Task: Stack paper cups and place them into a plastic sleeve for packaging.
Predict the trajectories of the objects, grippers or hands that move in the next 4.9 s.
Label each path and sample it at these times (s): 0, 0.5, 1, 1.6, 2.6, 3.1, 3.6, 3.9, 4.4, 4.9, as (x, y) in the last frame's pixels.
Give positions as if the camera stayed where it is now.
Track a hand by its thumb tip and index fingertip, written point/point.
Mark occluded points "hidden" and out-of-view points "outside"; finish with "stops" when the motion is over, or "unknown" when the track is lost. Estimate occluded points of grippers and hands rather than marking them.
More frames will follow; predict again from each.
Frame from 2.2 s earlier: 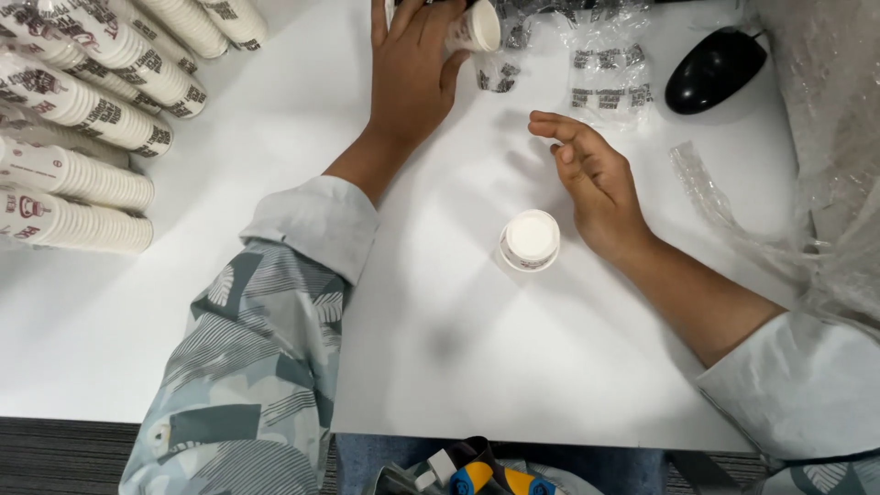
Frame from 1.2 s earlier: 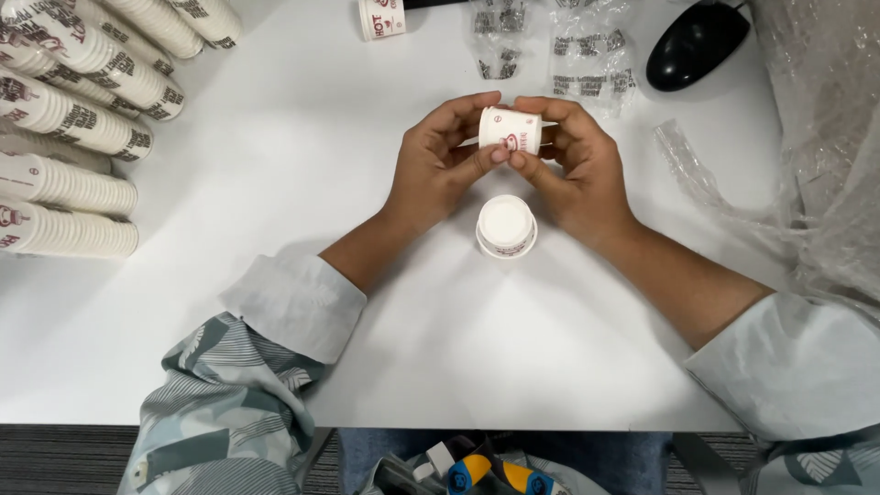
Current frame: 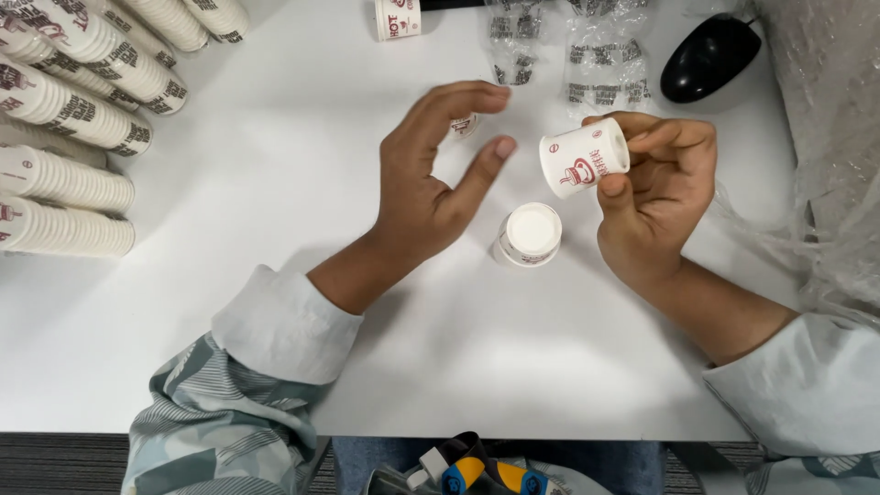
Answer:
white paper cup with red print: (584, 157) (581, 173) (570, 235) (547, 242) (548, 235) hidden hidden hidden hidden hidden
white paper cup with red print: (465, 124) (465, 124) (465, 124) (465, 124) (483, 133) (533, 200) (531, 221) (530, 227) (526, 241) hidden
left hand: (499, 131)/(481, 98) (547, 205)/(536, 166) (550, 268)/(558, 214) (540, 267)/(534, 239) (483, 156)/(479, 105) (558, 249)/(559, 146) (554, 277)/(546, 195) (545, 278)/(545, 202) (540, 276)/(527, 226) (530, 275)/(525, 206)
right hand: (612, 177)/(647, 140) (617, 192)/(630, 135) (590, 264)/(593, 218) (570, 228)/(562, 221) (574, 165)/(514, 139) (611, 222)/(614, 178) (584, 238)/(595, 197) (576, 235)/(578, 215) (559, 260)/(565, 230) (514, 277)/(500, 216)

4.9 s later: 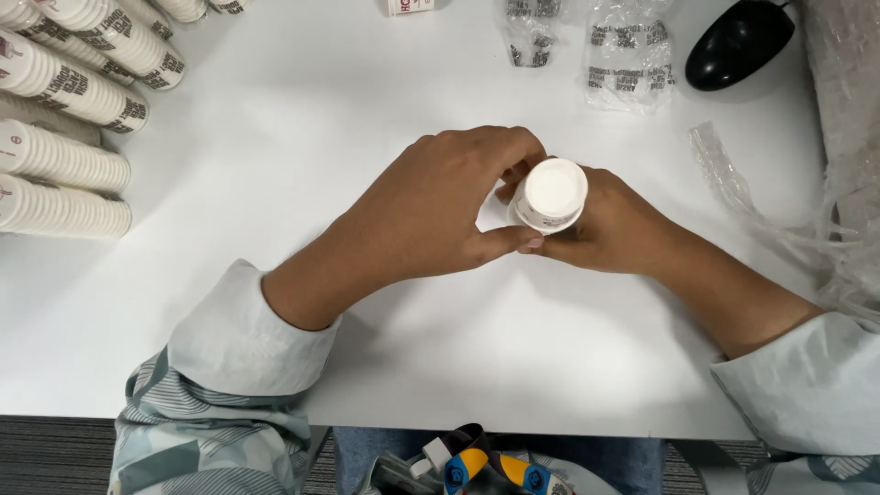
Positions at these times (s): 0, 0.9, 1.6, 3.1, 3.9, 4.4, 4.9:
stack of white paper cups: (546, 202) (529, 199) (518, 153) (561, 156) (537, 146) (512, 153) (476, 186)
clear printed plastic sleeve: (628, 55) (628, 55) (628, 55) (499, 40) (396, 132) (386, 133) (359, 128)
left hand: (541, 251)/(538, 175) (540, 246)/(539, 181) (533, 185)/(525, 122) (435, 54)/(405, 34) (398, 188)/(398, 202) (432, 187)/(425, 179) (413, 176)/(407, 165)
right hand: (521, 251)/(508, 185) (511, 248)/(500, 199) (520, 224)/(540, 149) (527, 236)/(517, 172) (545, 226)/(534, 157) (538, 222)/(521, 178) (529, 237)/(508, 169)

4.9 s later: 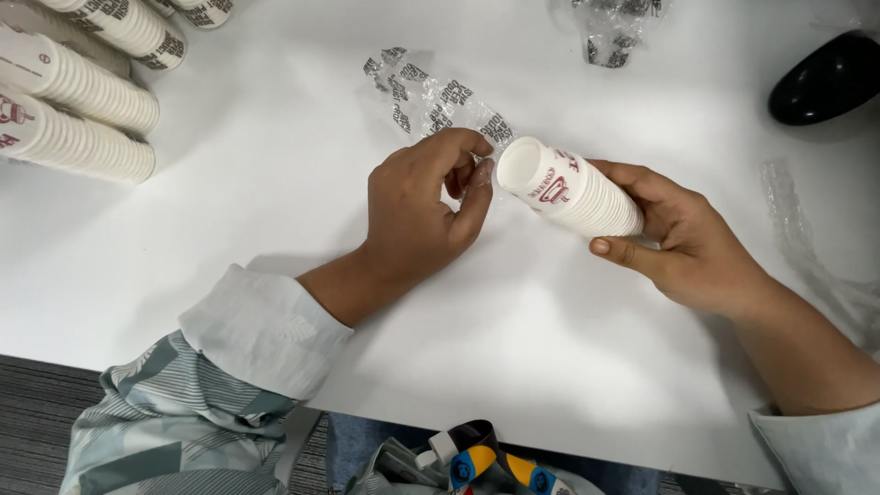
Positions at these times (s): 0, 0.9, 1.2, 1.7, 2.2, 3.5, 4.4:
stack of white paper cups: (572, 191) (569, 201) (565, 205) (556, 208) (547, 202) (545, 220) (526, 229)
clear printed plastic sleeve: (437, 104) (420, 122) (421, 112) (418, 109) (371, 128) (407, 159) (406, 165)
left hand: (487, 165)/(485, 153) (497, 184)/(506, 166) (510, 184)/(512, 166) (527, 232)/(517, 183) (449, 241)/(422, 169) (446, 203)/(446, 194) (482, 245)/(479, 238)
right hand: (591, 246)/(581, 172) (578, 245)/(578, 177) (571, 245)/(577, 186) (563, 251)/(572, 191) (564, 246)/(574, 187) (569, 259)/(578, 202) (528, 270)/(544, 176)

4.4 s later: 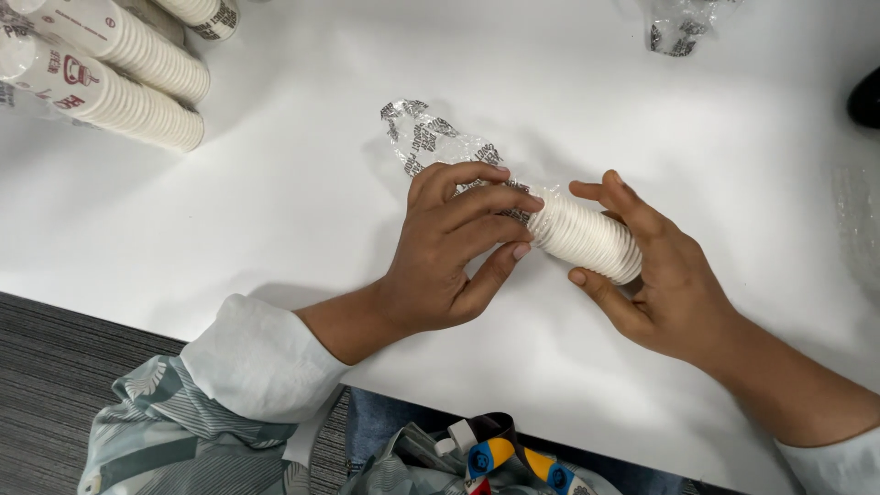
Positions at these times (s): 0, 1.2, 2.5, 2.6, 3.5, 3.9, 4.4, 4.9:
stack of white paper cups: (575, 232) (576, 225) (570, 246) (567, 241) (565, 247) (546, 237) (556, 251) (552, 247)
clear printed plastic sleeve: (451, 151) (476, 119) (467, 130) (471, 141) (486, 139) (485, 120) (544, 145) (492, 196)
left hand: (526, 248)/(524, 240) (530, 233)/(514, 188) (503, 223)/(485, 218) (516, 237)/(501, 228) (565, 261)/(564, 224) (536, 234)/(538, 201) (577, 308)/(580, 254) (513, 220)/(523, 178)
right hand: (570, 275)/(604, 178) (581, 272)/(591, 197) (603, 275)/(581, 210) (589, 281)/(584, 213) (554, 280)/(620, 206) (549, 320)/(572, 221) (543, 311)/(608, 205) (588, 280)/(610, 239)

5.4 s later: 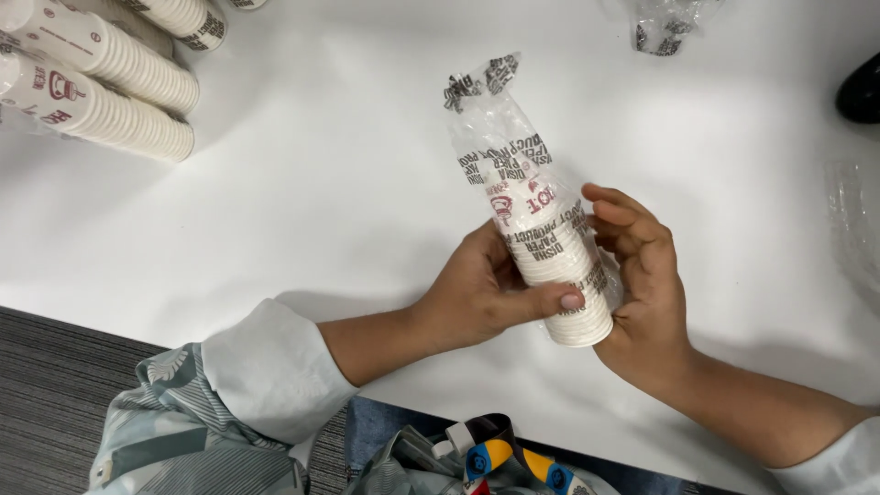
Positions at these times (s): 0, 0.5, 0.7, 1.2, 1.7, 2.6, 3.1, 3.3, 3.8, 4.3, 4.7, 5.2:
stack of white paper cups: (550, 256) (595, 220) (547, 232) (558, 233) (544, 257) (586, 240) (584, 241) (585, 243) (584, 248) (552, 256) (552, 242) (542, 232)
clear printed plastic sleeve: (525, 190) (583, 181) (542, 223) (555, 226) (548, 258) (597, 246) (598, 248) (597, 248) (596, 252) (568, 265) (575, 255) (554, 238)
left hand: (572, 297)/(571, 226) (543, 277)/(536, 189) (529, 260)/(520, 176) (571, 322)/(565, 245) (559, 288)/(570, 248) (470, 214)/(464, 211) (466, 203)/(480, 207) (483, 208)/(486, 195) (459, 216)/(458, 215) (533, 269)/(521, 194) (527, 243)/(530, 204) (494, 214)/(523, 198)
right hand: (546, 300)/(604, 211) (583, 277)/(608, 244) (568, 295)/(589, 280) (569, 290)/(610, 292) (553, 290)/(578, 262) (626, 277)/(631, 250) (629, 275)/(629, 256) (631, 279)/(628, 254) (633, 274)/(627, 255) (592, 290)/(608, 262) (605, 271)/(637, 260) (597, 302)/(632, 285)

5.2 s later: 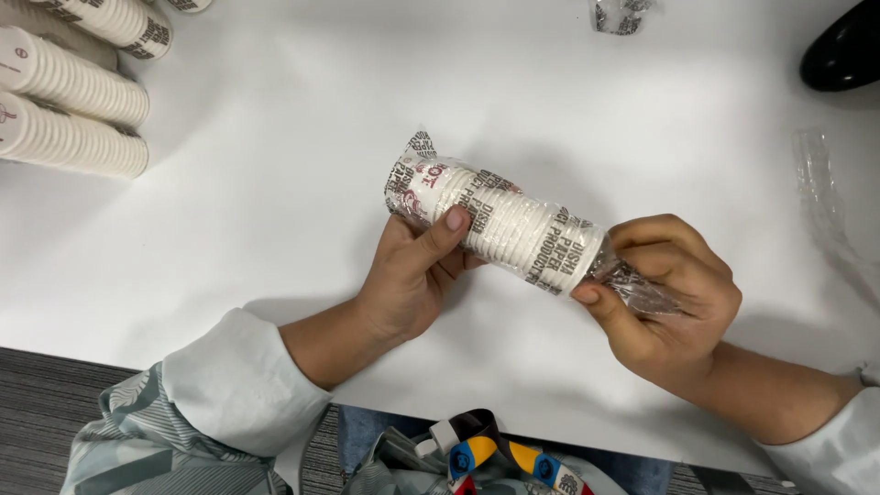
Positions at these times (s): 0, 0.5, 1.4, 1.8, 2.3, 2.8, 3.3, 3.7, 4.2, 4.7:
stack of white paper cups: (502, 224) (510, 233) (503, 250) (535, 286) (472, 128) (130, 3) outside stops
clear printed plastic sleeve: (514, 230) (510, 233) (500, 247) (539, 287) (474, 126) (130, 3) outside stops
white paper cup with red print: hidden hidden hidden outside outside outside outside outside outside (571, 106)
left hand: (462, 209)/(494, 190) (452, 220)/(480, 180) (487, 251)/(492, 188) (531, 346)/(521, 248) (339, 161)/(324, 111) (442, 266)/(422, 238) (385, 140)/(346, 90) (421, 139)/(405, 115) outside (588, 118)/(578, 67)
right hand: (577, 290)/(610, 270) (602, 302)/(599, 305) (598, 302)/(588, 284) (549, 318)/(554, 221) (467, 207)/(443, 146) (202, 71)/outside (412, 51)/outside (589, 163)/(616, 87) (562, 218)/(575, 164) (588, 225)/(627, 139)

